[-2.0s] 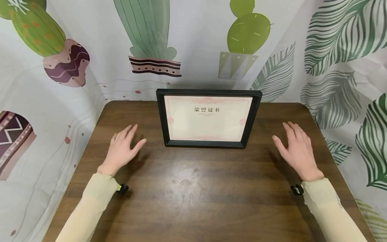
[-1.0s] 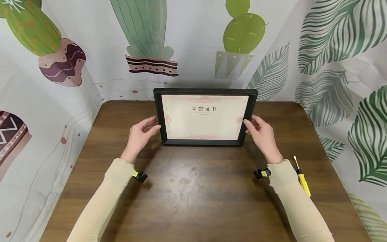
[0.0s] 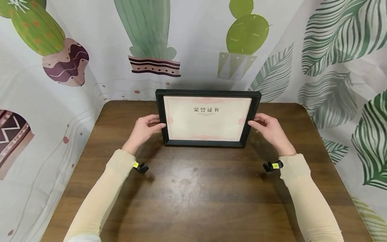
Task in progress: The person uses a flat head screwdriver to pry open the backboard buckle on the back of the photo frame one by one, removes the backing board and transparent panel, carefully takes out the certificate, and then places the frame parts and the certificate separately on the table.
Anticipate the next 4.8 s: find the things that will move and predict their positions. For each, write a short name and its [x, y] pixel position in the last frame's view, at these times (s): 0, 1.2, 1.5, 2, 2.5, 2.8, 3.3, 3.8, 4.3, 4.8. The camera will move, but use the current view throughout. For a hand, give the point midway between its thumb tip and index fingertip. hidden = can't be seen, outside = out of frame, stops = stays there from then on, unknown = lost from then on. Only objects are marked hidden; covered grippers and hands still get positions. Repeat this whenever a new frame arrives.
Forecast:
black photo frame with certificate: [207, 119] [208, 129] [208, 133] [207, 138] [205, 140] [205, 143] [204, 147] stops
left hand: [165, 121] [161, 129] [162, 130] [161, 135] [161, 135] [159, 137] [162, 142] stops
right hand: [251, 120] [252, 130] [253, 132] [251, 138] [250, 143] [250, 145] [245, 147] [243, 148] stops

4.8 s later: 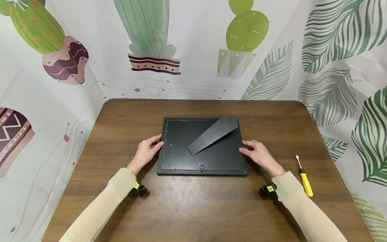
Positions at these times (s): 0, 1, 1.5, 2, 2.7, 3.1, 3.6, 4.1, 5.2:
left hand: [163, 139] [162, 150] [162, 153] [162, 161] [162, 162] [162, 161] [162, 160] [159, 156] [156, 147]
right hand: [242, 146] [243, 129] [242, 130] [240, 127] [239, 122] [239, 122] [241, 124] [245, 129] [250, 136]

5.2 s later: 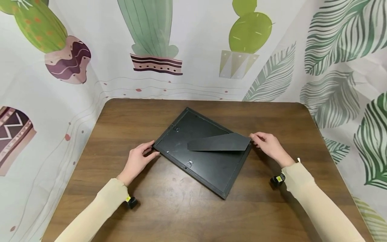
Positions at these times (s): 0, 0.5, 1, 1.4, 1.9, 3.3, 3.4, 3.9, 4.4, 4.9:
left hand: [157, 147] [158, 152] [161, 146] [166, 142] [171, 147] [180, 139] [180, 138] [181, 143] stops
right hand: [251, 137] [240, 134] [240, 141] [240, 150] [238, 147] [238, 163] [238, 163] [238, 161] [237, 164] [237, 165]

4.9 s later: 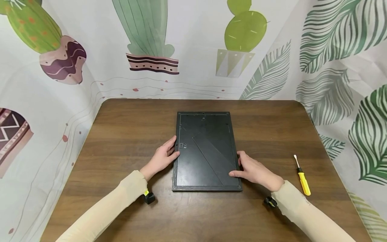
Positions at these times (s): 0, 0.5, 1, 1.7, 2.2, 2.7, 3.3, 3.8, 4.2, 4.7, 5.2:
yellow-handled flat head screwdriver: [302, 175] [302, 175] [302, 175] [302, 175] [300, 175] [302, 176] [296, 166] [279, 145] [270, 135] [244, 120] [217, 115]
right hand: [234, 164] [234, 164] [236, 164] [276, 159] [302, 169] [303, 174] [299, 168] [280, 148] [272, 136] [253, 121] [227, 117]

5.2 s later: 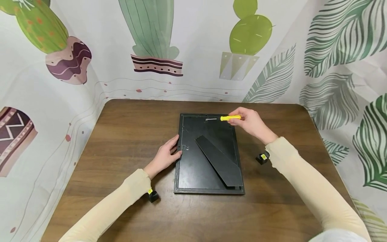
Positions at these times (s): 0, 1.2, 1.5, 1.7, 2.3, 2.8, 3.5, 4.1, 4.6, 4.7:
yellow-handled flat head screwdriver: [224, 118] [201, 126] [200, 126] [200, 126] [199, 125] [197, 123] [193, 119] [193, 118] [189, 116] [188, 116]
right hand: [230, 119] [208, 127] [206, 127] [206, 127] [205, 126] [203, 123] [195, 117] [196, 114] [190, 112] [188, 111]

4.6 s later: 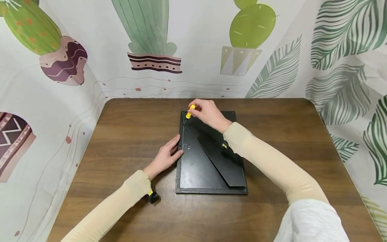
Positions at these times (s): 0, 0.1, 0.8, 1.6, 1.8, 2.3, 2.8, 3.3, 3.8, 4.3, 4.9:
yellow-handled flat head screwdriver: [189, 116] [188, 115] [183, 115] [196, 115] [200, 116] [200, 122] [199, 124] [196, 126] [195, 127] stops
right hand: [190, 110] [188, 110] [180, 111] [197, 112] [202, 114] [204, 126] [202, 131] [198, 136] [197, 138] [196, 141] [191, 140]

